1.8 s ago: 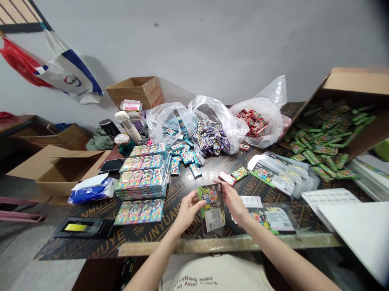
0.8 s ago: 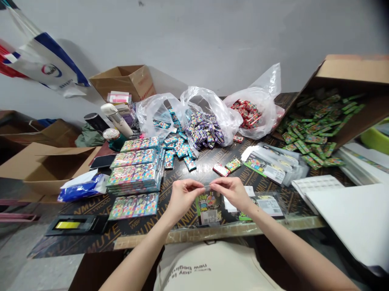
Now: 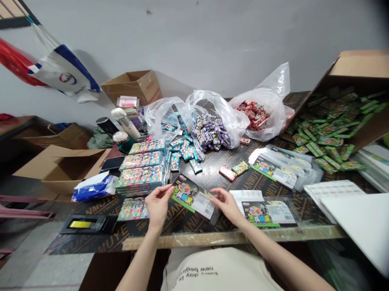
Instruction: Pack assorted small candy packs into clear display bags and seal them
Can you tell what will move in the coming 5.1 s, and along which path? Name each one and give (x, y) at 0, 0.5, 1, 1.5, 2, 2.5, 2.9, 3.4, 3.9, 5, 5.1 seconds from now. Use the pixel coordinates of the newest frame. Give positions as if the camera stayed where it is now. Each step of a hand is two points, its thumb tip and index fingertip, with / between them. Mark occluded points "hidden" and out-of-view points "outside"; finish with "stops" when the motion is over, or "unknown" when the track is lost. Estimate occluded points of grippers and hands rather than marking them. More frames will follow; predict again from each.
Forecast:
blue candy pack: (196, 166) (193, 166) (203, 191) (222, 194) (214, 192) hidden hidden hidden hidden hidden hidden
purple candy pack: hidden hidden hidden hidden hidden hidden hidden hidden (221, 182) (218, 198) (218, 197)
bunch of purple candy packs: hidden hidden hidden hidden hidden (208, 137) (206, 136) (212, 156) (216, 158) stops
left hand: (174, 190)/(172, 188) (201, 205)/(199, 192) (206, 192)/(205, 192) (203, 216)/(207, 188) (202, 210)/(199, 181) (202, 208)/(202, 181) (209, 211)/(209, 191) (215, 186)/(210, 173) (216, 185)/(216, 184) (204, 212)/(202, 182) (204, 211)/(201, 181)
right hand: (211, 200)/(209, 195) (196, 173)/(196, 162) (213, 203)/(210, 174) (227, 206)/(221, 185) (219, 208)/(219, 182) (202, 161)/(202, 153) (197, 147)/(198, 137) (214, 159)/(215, 144) (216, 186)/(215, 172) (219, 215)/(214, 186) (218, 214)/(215, 183)

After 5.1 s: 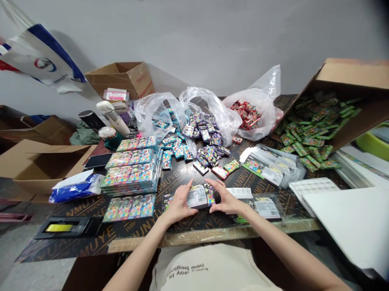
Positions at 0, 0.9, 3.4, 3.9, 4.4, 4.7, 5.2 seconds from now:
clear display bag with green and black print: (188, 200) (188, 201) (188, 201) (188, 201) (188, 201) (190, 198) (202, 197)
red candy pack: (219, 172) (203, 188) hidden hidden hidden hidden hidden
green candy pack: (232, 167) (232, 167) (227, 169) (222, 170) (221, 181) (214, 191) (206, 174)
left hand: (195, 209)/(193, 179) (203, 186)/(204, 188) unknown
right hand: (209, 212)/(207, 181) (211, 191)/(210, 177) (225, 176)/(232, 158) (220, 179)/(228, 158) (222, 190)/(223, 168) (215, 204)/(214, 179) (216, 172)/(218, 165)

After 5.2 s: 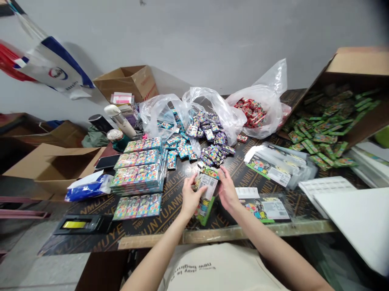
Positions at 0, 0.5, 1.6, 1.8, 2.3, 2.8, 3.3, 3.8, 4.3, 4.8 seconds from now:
clear display bag with green and black print: (205, 196) (208, 205) (211, 204) (211, 204) (212, 204) (210, 205) (209, 207) (198, 204) (193, 198) (202, 208)
left hand: (206, 188)/(197, 173) (200, 180)/(201, 181) (205, 185)/(212, 183) (205, 185)/(214, 183) (206, 185)/(213, 182) (208, 186)/(207, 187) (209, 186)/(206, 189) (197, 205)/(206, 185) (211, 199)/(213, 185) (201, 191)/(203, 187)
right hand: (220, 172)/(222, 164) (217, 176)/(217, 168) (232, 180)/(227, 174) (245, 183)/(244, 182) (245, 187)/(244, 189) (226, 171)/(227, 174) (205, 180)/(209, 180) (239, 188)/(241, 188) (240, 186)/(239, 187) (212, 185)/(210, 173)

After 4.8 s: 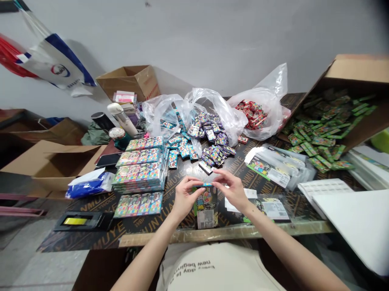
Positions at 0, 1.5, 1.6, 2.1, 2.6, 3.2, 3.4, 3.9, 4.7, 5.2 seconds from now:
clear display bag with green and black print: (207, 205) (157, 201) (147, 204) (135, 206) (137, 203) stops
clear display bag with green and black print: (269, 171) (268, 168) (271, 169) (263, 161) (237, 149) (200, 197) (199, 200) (200, 214) (193, 192) (204, 197)
left hand: (204, 189)/(205, 185) (165, 218)/(172, 205) (158, 217)/(167, 205) (159, 212)/(158, 201) (193, 177)/(195, 166) (200, 193)/(210, 186) (202, 196)/(210, 188) (204, 202)/(210, 196) (190, 184)/(192, 184) (196, 179)/(202, 177)
right hand: (215, 184)/(213, 172) (256, 172)/(263, 162) (260, 171)/(268, 163) (265, 153)/(270, 157) (247, 142)/(247, 143) (212, 175)/(221, 162) (207, 182)/(214, 174) (209, 198)/(203, 179) (201, 208)/(200, 202) (215, 174)/(209, 175)

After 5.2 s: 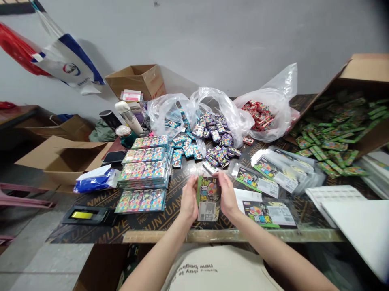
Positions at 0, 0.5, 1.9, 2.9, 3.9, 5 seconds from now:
clear display bag with green and black print: (208, 198) (212, 204) (190, 200) (188, 204) (195, 197) (194, 202)
blue candy pack: hidden hidden (196, 153) (215, 193) hidden hidden
purple candy pack: (210, 167) (210, 167) (210, 167) (210, 167) (210, 167) (225, 188)
left hand: (201, 180)/(207, 178) (210, 190)/(210, 186) (171, 205)/(166, 202) (210, 193)/(202, 176) (207, 207)/(202, 177) (212, 209)/(207, 183)
right hand: (220, 176)/(213, 176) (220, 185)/(216, 181) (199, 167)/(194, 149) (221, 204)/(215, 180) (218, 184)/(218, 169) (223, 198)/(222, 176)

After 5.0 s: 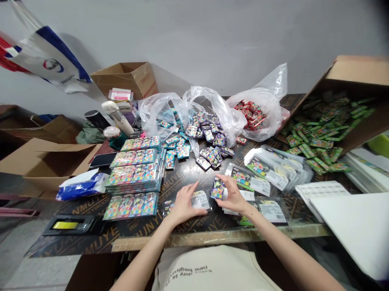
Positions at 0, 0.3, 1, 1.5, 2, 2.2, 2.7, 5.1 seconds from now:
clear display bag with green and black print: (187, 205) (187, 204) (191, 195) (188, 201) (185, 204) (187, 202) (183, 208) hidden
purple candy pack: (218, 189) (215, 200) hidden hidden hidden hidden hidden hidden
red candy pack: (241, 140) (241, 140) (241, 140) (240, 138) (243, 139) (244, 139) (218, 192) hidden
left hand: (206, 211)/(201, 184) (197, 214)/(198, 183) (200, 204)/(194, 175) (194, 215)/(208, 196) (198, 217)/(207, 196) (206, 211)/(206, 191) (220, 193)/(220, 198) unknown
right hand: (216, 200)/(215, 177) (217, 212)/(212, 185) (217, 199)/(218, 179) (240, 142)/(241, 133) (244, 145)/(246, 134) (245, 142)/(245, 136) (226, 203)/(221, 178) (290, 147)/(293, 135)

